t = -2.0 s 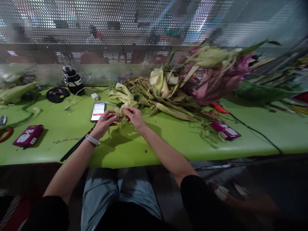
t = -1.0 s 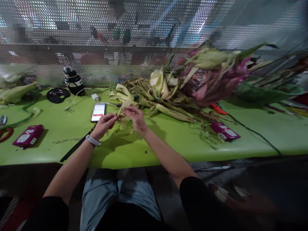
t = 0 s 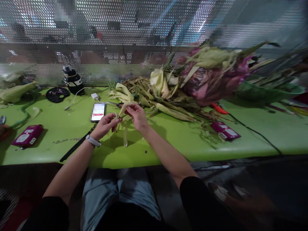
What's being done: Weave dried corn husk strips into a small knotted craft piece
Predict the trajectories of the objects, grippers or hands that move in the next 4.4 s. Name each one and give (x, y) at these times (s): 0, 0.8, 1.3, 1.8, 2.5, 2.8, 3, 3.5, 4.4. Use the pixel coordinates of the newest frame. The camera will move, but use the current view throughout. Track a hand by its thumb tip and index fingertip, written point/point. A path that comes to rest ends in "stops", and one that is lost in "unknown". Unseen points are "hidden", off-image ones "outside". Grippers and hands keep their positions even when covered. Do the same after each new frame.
left hand: (120, 121)/(120, 121) (117, 115)/(115, 119) (118, 117)/(116, 118) (117, 118)/(115, 118) (119, 119)/(119, 118) (118, 120)/(119, 117) (118, 120)/(120, 117) (119, 120)/(118, 117) (116, 115)/(116, 119)
right hand: (126, 107)/(125, 107) (118, 120)/(117, 118) (121, 116)/(117, 116) (125, 115)/(122, 114) (121, 115)/(121, 117) (121, 113)/(121, 116) (121, 113)/(121, 115) (120, 114)/(120, 116) (117, 114)/(114, 114)

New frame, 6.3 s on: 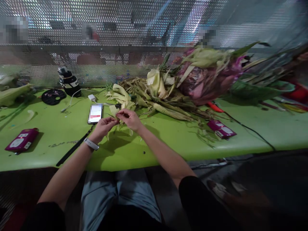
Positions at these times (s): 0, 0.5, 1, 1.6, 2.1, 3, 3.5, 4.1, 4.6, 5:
left hand: (119, 122)/(118, 124) (118, 123)/(120, 123) (115, 119)/(117, 119) (118, 120)/(114, 127) (119, 120)/(117, 127) (115, 117)/(113, 121) (114, 117)/(113, 121) (113, 116)/(111, 121) (116, 119)/(116, 121) (115, 118)/(115, 121)
right hand: (116, 115)/(118, 117) (118, 114)/(119, 114) (118, 112)/(121, 117) (117, 113)/(118, 118) (118, 112)/(117, 113) (115, 122)/(116, 122) (114, 121)/(114, 122) (117, 122)/(117, 122) unknown

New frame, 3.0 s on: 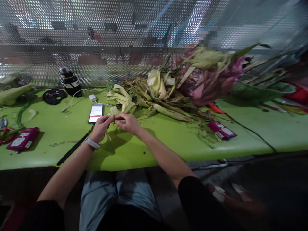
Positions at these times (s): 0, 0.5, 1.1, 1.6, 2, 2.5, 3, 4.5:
left hand: (115, 117)/(114, 121) (115, 116)/(114, 121) (113, 116)/(112, 121) (116, 119)/(116, 121) (115, 117)/(115, 121) (119, 121)/(117, 125) (118, 121)/(116, 126) (114, 117)/(114, 113)

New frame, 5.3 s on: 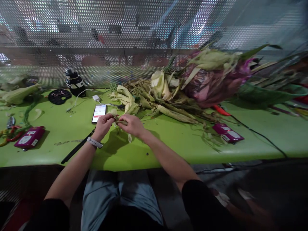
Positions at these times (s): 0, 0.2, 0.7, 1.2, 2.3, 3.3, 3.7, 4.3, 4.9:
corn husk strip craft piece: (116, 119) (118, 120) (122, 120) (119, 120) (121, 122) (122, 121) (121, 122) stops
right hand: (118, 124)/(119, 123) (118, 120)/(121, 122) (122, 113)/(124, 117) (121, 118)/(119, 118) (122, 117)/(121, 118) (123, 117)/(121, 117) (122, 117)/(121, 118) (123, 118)/(118, 117) (123, 120)/(120, 118)

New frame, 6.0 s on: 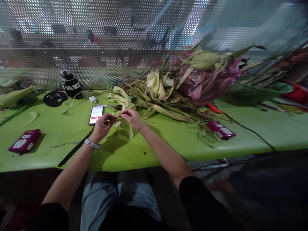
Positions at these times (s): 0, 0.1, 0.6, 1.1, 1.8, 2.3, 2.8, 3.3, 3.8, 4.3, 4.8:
right hand: (120, 116)/(120, 116) (119, 117)/(119, 118) (116, 119)/(117, 118) (116, 120)/(117, 120) (118, 118)/(118, 121) (117, 119)/(115, 121) stops

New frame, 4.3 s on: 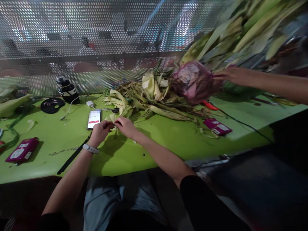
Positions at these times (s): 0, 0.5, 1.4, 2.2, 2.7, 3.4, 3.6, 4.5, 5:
right hand: (115, 124)/(114, 125) (114, 124)/(114, 125) (115, 121)/(113, 119) (115, 123)/(114, 123) (118, 123)/(116, 123) stops

